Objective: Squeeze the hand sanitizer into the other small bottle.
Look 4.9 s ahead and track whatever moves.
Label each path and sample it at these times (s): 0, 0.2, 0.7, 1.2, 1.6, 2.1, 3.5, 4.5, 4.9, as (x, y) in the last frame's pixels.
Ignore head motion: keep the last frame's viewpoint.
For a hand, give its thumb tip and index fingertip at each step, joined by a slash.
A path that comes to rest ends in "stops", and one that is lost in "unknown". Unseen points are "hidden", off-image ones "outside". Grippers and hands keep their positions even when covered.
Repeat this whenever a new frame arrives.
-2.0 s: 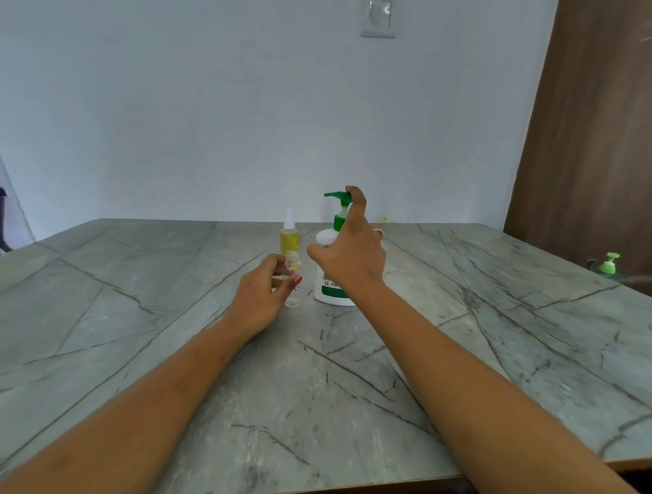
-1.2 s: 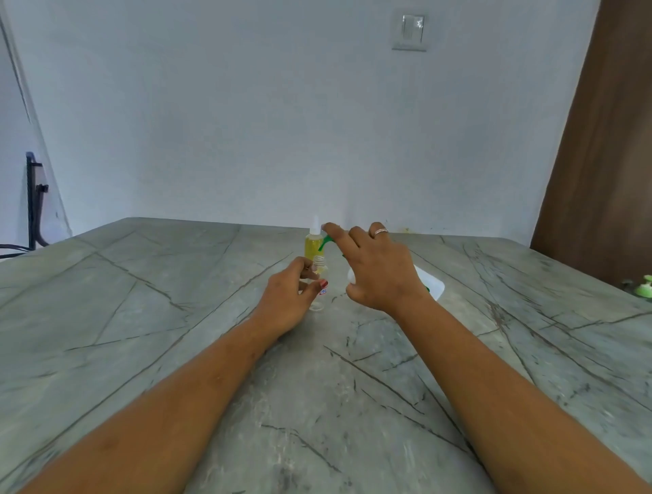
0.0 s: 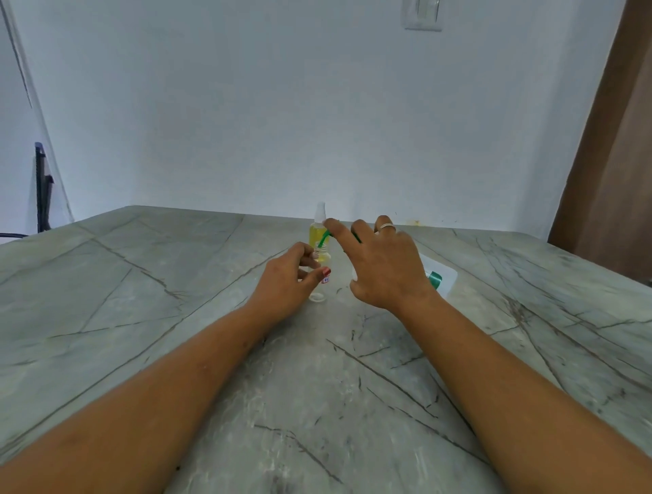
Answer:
white sanitizer bottle with green pump: (397, 266) (398, 265) (396, 266) (378, 263) (375, 261) (375, 263) (327, 252) stops
small clear uncapped bottle: (320, 277) (319, 277) (318, 278) (300, 274) (303, 275) (304, 276) (262, 269) (255, 267) (255, 267)
left hand: (328, 265)/(318, 253) (330, 263)/(319, 251) (331, 264)/(320, 255) (317, 264)/(302, 253) (317, 266)/(302, 253) (317, 266)/(303, 253) (273, 258)/(259, 252) (268, 258)/(253, 249) (266, 258)/(252, 250)
right hand: (350, 278)/(333, 217) (350, 278)/(337, 215) (351, 274)/(337, 216) (337, 273)/(322, 217) (330, 270)/(320, 218) (327, 270)/(319, 219) (286, 261)/(273, 214) (283, 263)/(270, 212) (282, 261)/(267, 209)

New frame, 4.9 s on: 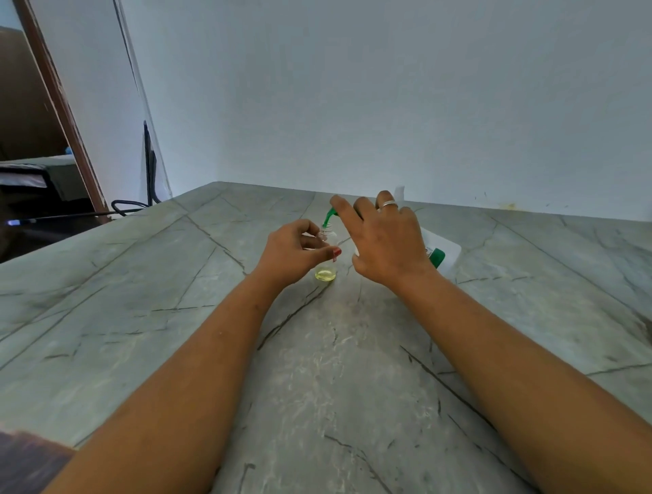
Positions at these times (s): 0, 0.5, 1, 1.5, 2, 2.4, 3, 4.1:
white sanitizer bottle with green pump: (400, 242) (402, 241) (394, 239) (390, 238) (393, 239) (390, 239) (376, 234) (368, 232)
small clear uncapped bottle: (326, 256) (328, 256) (323, 254) (321, 251) (320, 253) (320, 253) (307, 250) (298, 248)
left hand: (338, 248)/(324, 237) (340, 246)/(325, 235) (337, 243)/(319, 233) (333, 241)/(316, 233) (334, 243)/(316, 235) (335, 244)/(317, 233) (324, 239)/(304, 231) (313, 238)/(295, 230)
right hand: (354, 250)/(342, 195) (355, 250)/(342, 195) (350, 248)/(336, 195) (346, 247)/(332, 191) (352, 247)/(336, 192) (344, 249)/(335, 195) (332, 248)/(320, 194) (326, 243)/(311, 188)

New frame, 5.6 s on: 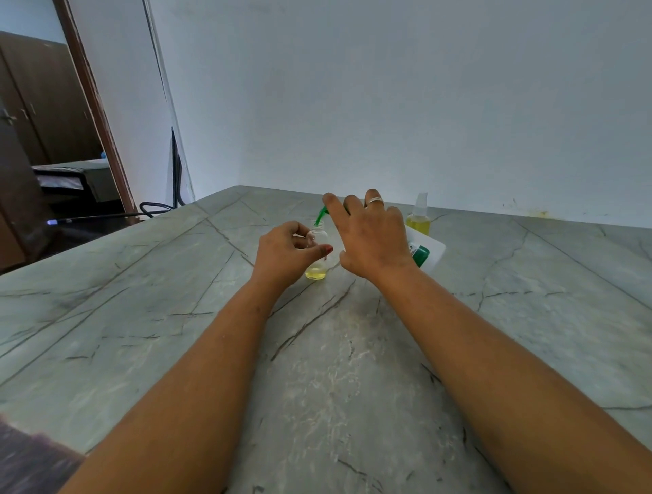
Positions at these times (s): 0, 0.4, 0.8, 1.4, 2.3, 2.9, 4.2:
white sanitizer bottle with green pump: (388, 239) (388, 239) (393, 239) (441, 253) (494, 273) (493, 273) (502, 282)
small clear uncapped bottle: (317, 255) (316, 253) (319, 255) (355, 264) (400, 280) stops
left hand: (333, 244)/(313, 236) (331, 242)/(312, 235) (335, 244)/(317, 235) (373, 255)/(352, 243) (419, 271)/(397, 257) (418, 273)/(398, 258) (425, 272)/(398, 257)
right hand: (340, 250)/(331, 193) (343, 250)/(331, 191) (343, 251)/(335, 196) (382, 261)/(376, 199) (430, 279)/(424, 213) (429, 278)/(425, 213) (443, 276)/(421, 213)

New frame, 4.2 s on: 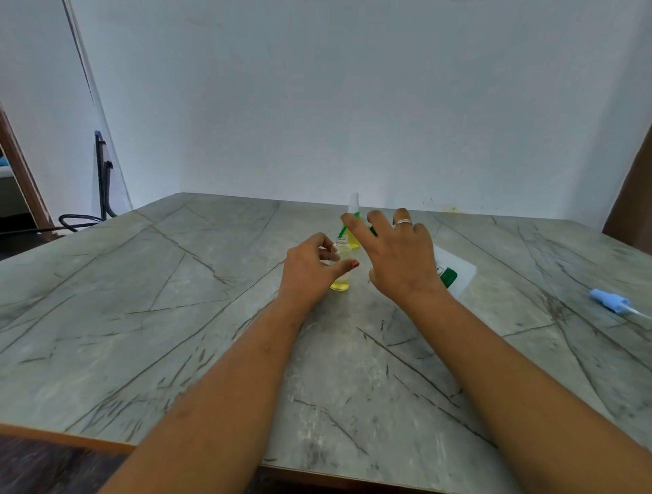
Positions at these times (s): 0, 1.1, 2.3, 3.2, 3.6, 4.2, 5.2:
white sanitizer bottle with green pump: (415, 260) (412, 271) (415, 270) (421, 272) (417, 272) (414, 268) (412, 267)
right hand: (373, 260)/(351, 209) (367, 256)/(365, 192) (370, 257)/(372, 193) (369, 271)/(363, 205) (364, 272)/(356, 207) (362, 270)/(353, 215) (360, 269)/(354, 217)

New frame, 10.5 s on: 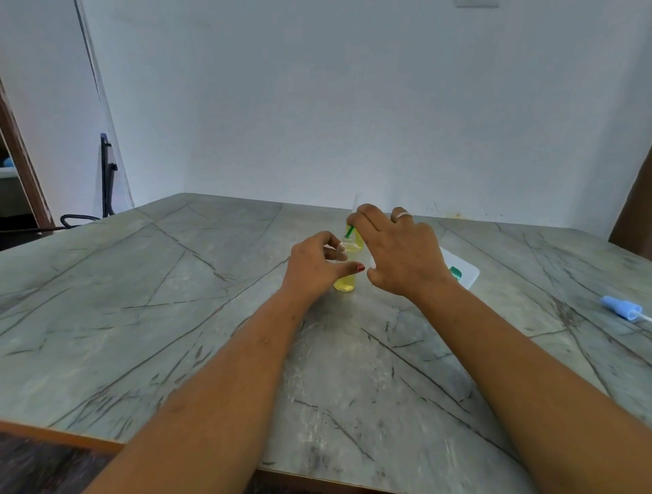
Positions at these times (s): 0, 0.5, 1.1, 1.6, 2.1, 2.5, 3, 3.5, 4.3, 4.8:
left hand: (365, 261)/(343, 247) (365, 261)/(342, 246) (363, 268)/(341, 247) (357, 280)/(341, 259) (356, 281)/(340, 263) stops

